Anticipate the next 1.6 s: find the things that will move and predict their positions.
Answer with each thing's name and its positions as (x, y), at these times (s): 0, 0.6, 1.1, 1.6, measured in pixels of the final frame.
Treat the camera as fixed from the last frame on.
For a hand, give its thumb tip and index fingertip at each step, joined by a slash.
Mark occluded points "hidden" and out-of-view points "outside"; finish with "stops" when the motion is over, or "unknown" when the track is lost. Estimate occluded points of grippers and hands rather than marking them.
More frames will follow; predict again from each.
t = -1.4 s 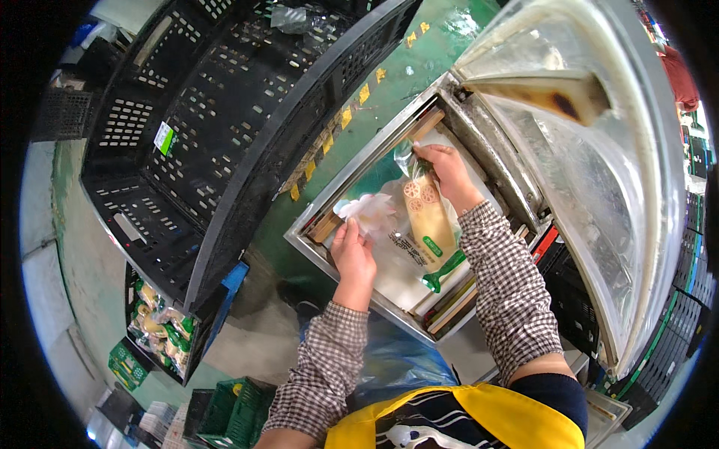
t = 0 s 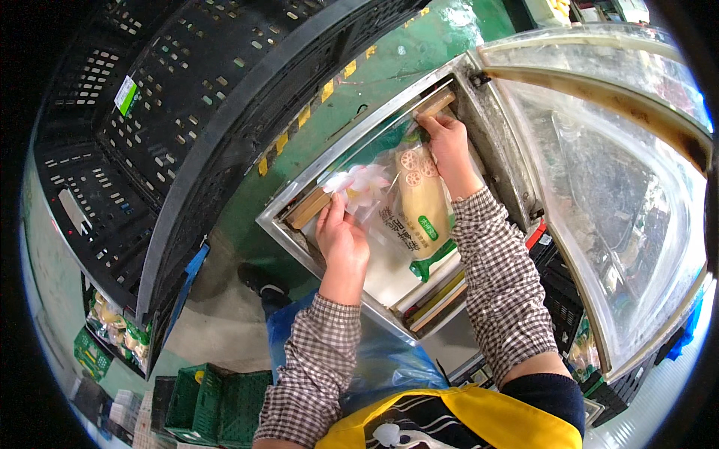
clear and green plastic bag of lotus root: (409, 204) (406, 210) (406, 210) (363, 226)
left hand: (334, 194)/(339, 184) (336, 193)/(341, 186) (355, 191)/(362, 195) (277, 322)/(275, 310)
right hand: (420, 118)/(416, 123) (400, 150)/(396, 136) (399, 156)/(395, 138) unknown

